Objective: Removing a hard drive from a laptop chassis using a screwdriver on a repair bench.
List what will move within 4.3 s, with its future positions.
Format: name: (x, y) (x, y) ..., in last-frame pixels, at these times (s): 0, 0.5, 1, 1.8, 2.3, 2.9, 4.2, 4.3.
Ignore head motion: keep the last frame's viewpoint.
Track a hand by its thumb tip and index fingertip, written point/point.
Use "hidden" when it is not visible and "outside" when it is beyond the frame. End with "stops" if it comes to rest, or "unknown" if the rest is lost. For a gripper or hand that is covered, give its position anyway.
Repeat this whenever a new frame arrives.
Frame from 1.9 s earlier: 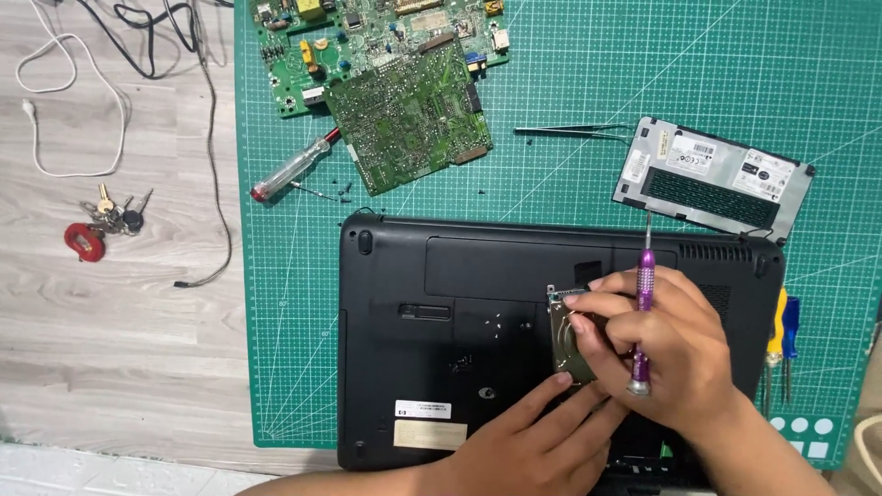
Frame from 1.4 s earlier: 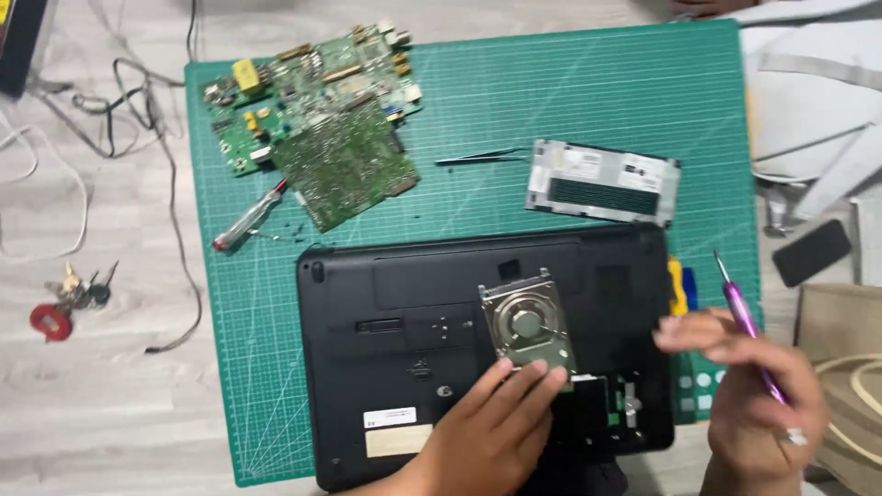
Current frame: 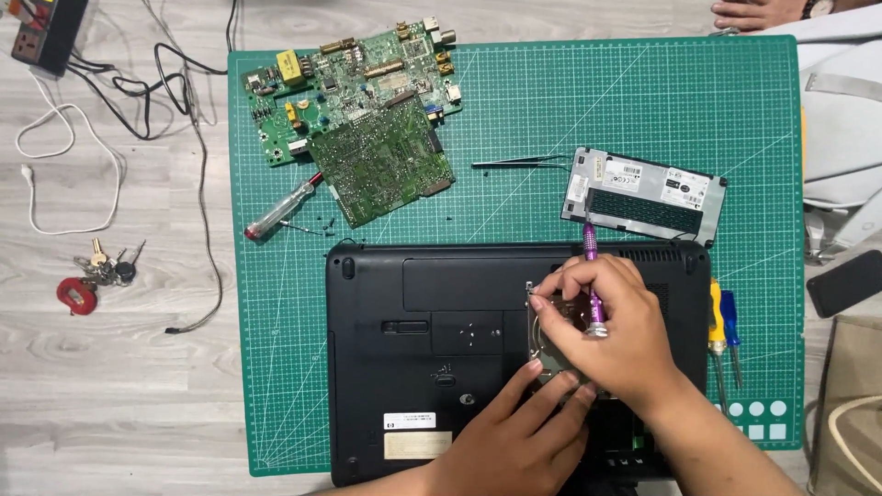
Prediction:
purple precision screwdriver: (593, 273) (594, 273) (622, 280) (607, 274) (598, 269) (600, 272) hidden hidden
left hand: (584, 444)/(590, 424) (584, 442)/(589, 422) (584, 444)/(585, 428) (591, 440)/(591, 425) (586, 439)/(585, 428) (581, 436)/(583, 426) (527, 334)/(532, 283) (526, 331)/(529, 286)
right hand: (539, 302)/(567, 306) (544, 305)/(572, 306) (566, 307)/(595, 307) (546, 311)/(586, 310) (539, 303)/(576, 302) (543, 306)/(579, 301) unknown

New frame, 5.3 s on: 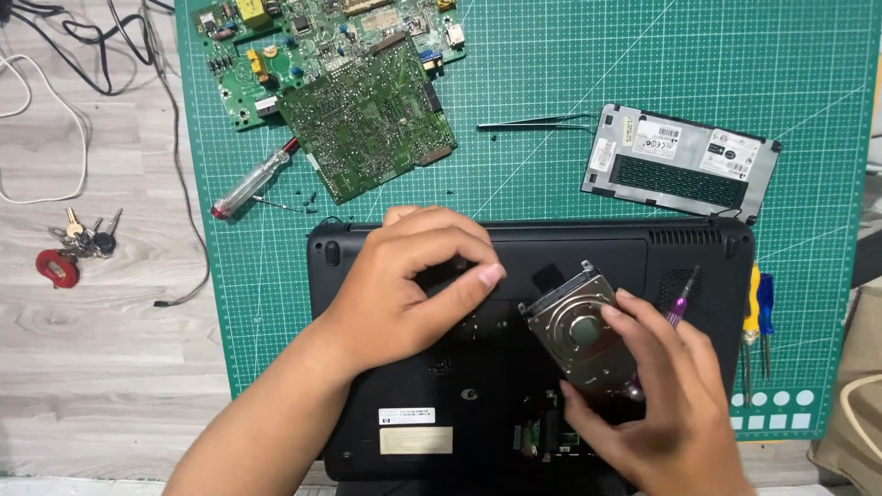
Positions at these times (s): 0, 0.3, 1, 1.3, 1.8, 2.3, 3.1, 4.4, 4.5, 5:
purple precision screwdriver: (667, 331) (671, 305) (641, 326) (648, 331) (654, 336) (646, 338) (641, 324) (619, 315) (623, 314) (639, 333)
right hand: (568, 392)/(606, 310) (607, 392)/(598, 333) (561, 369)/(563, 362) (566, 368)/(566, 359) (577, 370)/(578, 365) (572, 368)/(570, 361) (562, 359)/(571, 355) (578, 362)/(567, 351) (582, 364)/(568, 349) (549, 373)/(562, 359)

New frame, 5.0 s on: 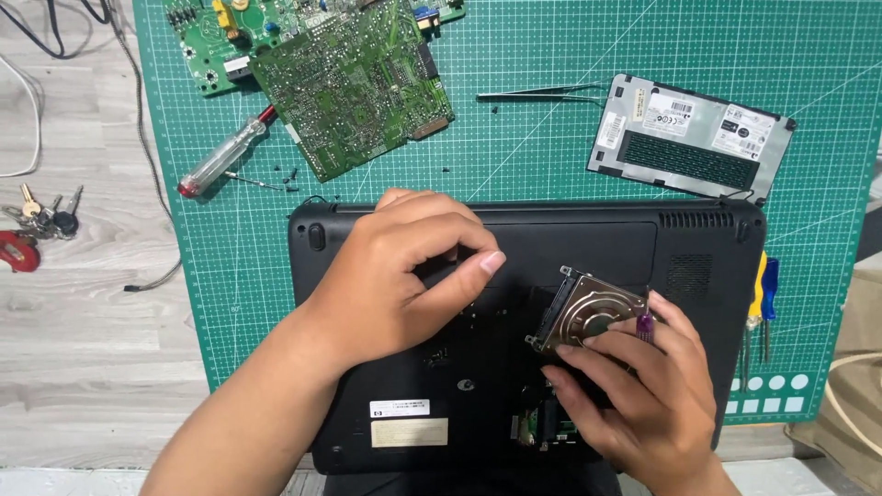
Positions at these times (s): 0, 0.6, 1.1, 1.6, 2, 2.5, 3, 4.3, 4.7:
purple precision screwdriver: (645, 327) (638, 326) (650, 306) (645, 301) (643, 304) (643, 310) (648, 300) (647, 330) (665, 353)
left hand: (497, 260)/(492, 266) (497, 260)/(492, 267) (499, 260)/(492, 269) (497, 260)/(491, 271) (496, 262)/(489, 270) (496, 261)/(490, 271) (492, 262)/(488, 271) (601, 481)/(619, 419) (586, 447)/(600, 400)
right hand: (549, 368)/(564, 353) (555, 363)/(555, 356) (564, 360)/(570, 351) (557, 360)/(568, 348) (562, 361)/(567, 348) (551, 360)/(566, 348) (554, 347)/(566, 346) (599, 345)/(616, 322) (603, 348)/(633, 339)

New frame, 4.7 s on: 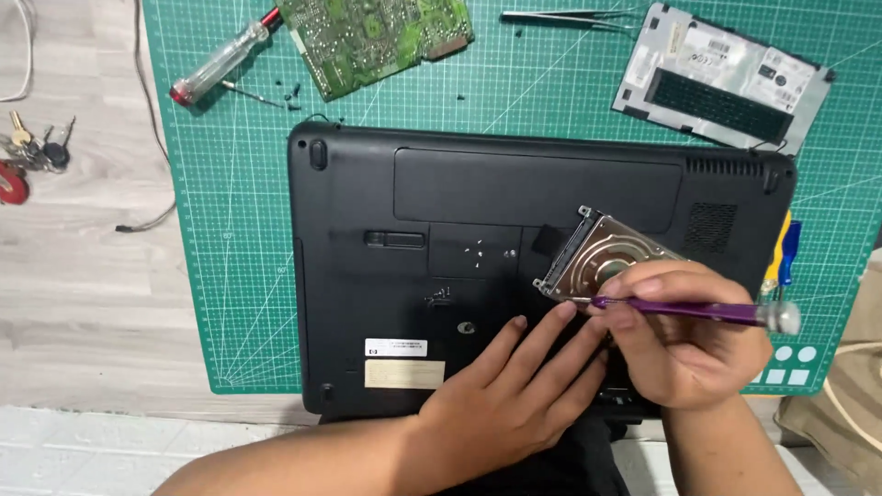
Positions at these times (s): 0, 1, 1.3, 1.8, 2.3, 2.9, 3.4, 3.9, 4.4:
purple precision screwdriver: (678, 309) (651, 323) (629, 305) (645, 337) (646, 332) (669, 289) (661, 299) (629, 325) (660, 357)
left hand: (586, 402)/(604, 356) (577, 416)/(588, 370) (601, 439)/(602, 366) (674, 389)/(679, 334) (591, 332)/(670, 332) (540, 360)/(557, 315) (544, 360)/(556, 314) (533, 370)/(549, 329) (657, 372)/(696, 355)
right hand: (612, 304)/(645, 294) (570, 314)/(618, 313) (573, 321)/(601, 316) (627, 326)/(616, 337) (637, 326)/(651, 349) (605, 295)/(640, 282) (599, 304)/(625, 294) (557, 321)/(590, 298) (606, 326)/(593, 286)

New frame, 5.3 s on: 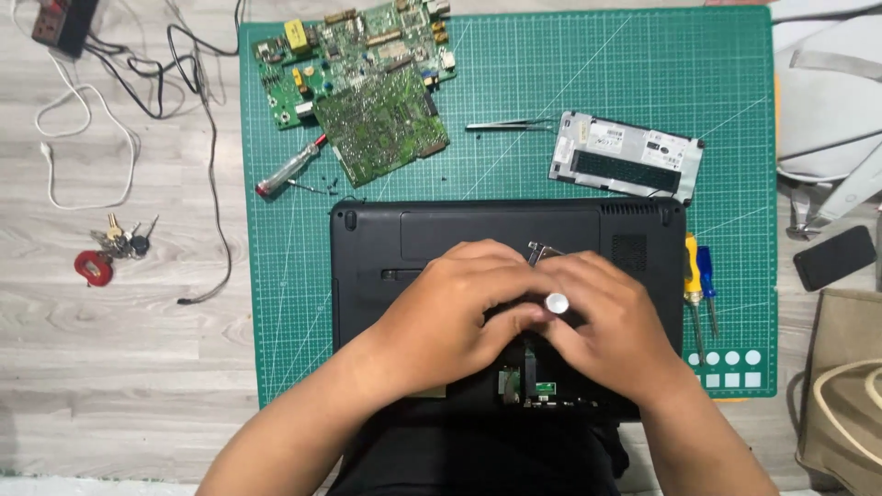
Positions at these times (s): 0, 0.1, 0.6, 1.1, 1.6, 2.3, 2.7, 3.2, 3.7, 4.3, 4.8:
silver hard drive in metal caddy: (554, 276) (559, 276) (568, 273) (569, 280) (571, 288) (576, 294) (588, 367) (642, 394) (674, 415) (670, 359) (586, 307)
purple precision screwdriver: (553, 304) (551, 311) (549, 303) (559, 311) (550, 318) (626, 327) (664, 394) (819, 423) (850, 434) (834, 350) (600, 275)
left hand: (543, 314)/(560, 298) (542, 316)/(568, 303) (556, 324)/(568, 313) (546, 312)/(572, 303) (527, 307)/(558, 288) (471, 313)/(481, 281) (549, 367)/(556, 313) (571, 394)/(576, 345) (563, 394)/(566, 348) (572, 397)/(576, 335) (443, 307)/(444, 274)
right hand: (537, 305)/(532, 295) (539, 314)/(523, 296) (551, 309)/(536, 302) (539, 305)/(539, 301) (523, 311)/(537, 312) (566, 349)/(613, 312) (593, 398)/(641, 381) (697, 384)/(794, 382) (722, 433)/(821, 416) (703, 336)/(785, 315) (572, 271)/(579, 259)

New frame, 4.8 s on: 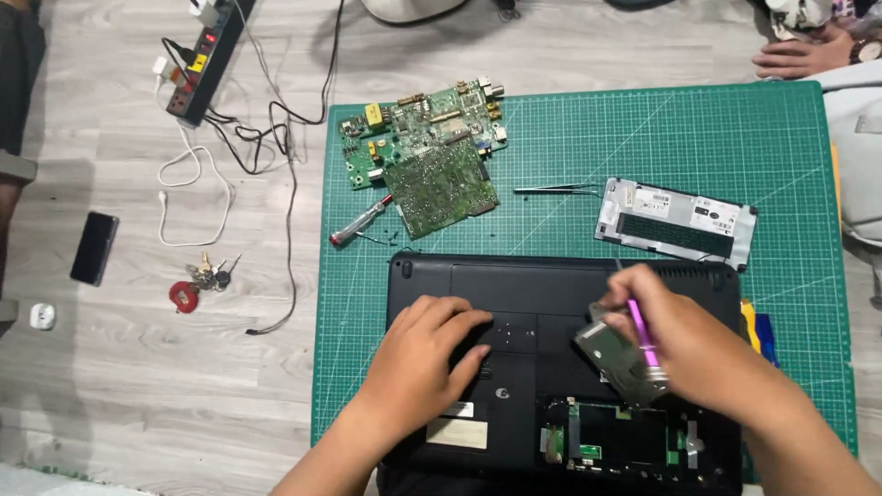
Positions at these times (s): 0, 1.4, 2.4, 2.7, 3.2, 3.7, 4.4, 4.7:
silver hard drive in metal caddy: (623, 358) (630, 347) (604, 334) (599, 327) (586, 317) stops
purple precision screwdriver: (639, 328) (725, 472) (618, 364) (600, 359) (609, 363) (600, 360) stops
left hand: (483, 348)/(485, 317) (627, 435)/(616, 431) (557, 413)/(574, 398) (548, 418)/(569, 406) (562, 382)/(571, 359) (568, 389)/(578, 364) (567, 388)/(578, 366) (561, 390)/(574, 364)
right hand: (611, 323)/(618, 311) (619, 448)/(679, 491) (580, 336)/(610, 350) (566, 330)/(593, 348) (577, 332)/(592, 350) (570, 334)/(584, 347) (576, 333)/(584, 353) (574, 338)/(586, 345)

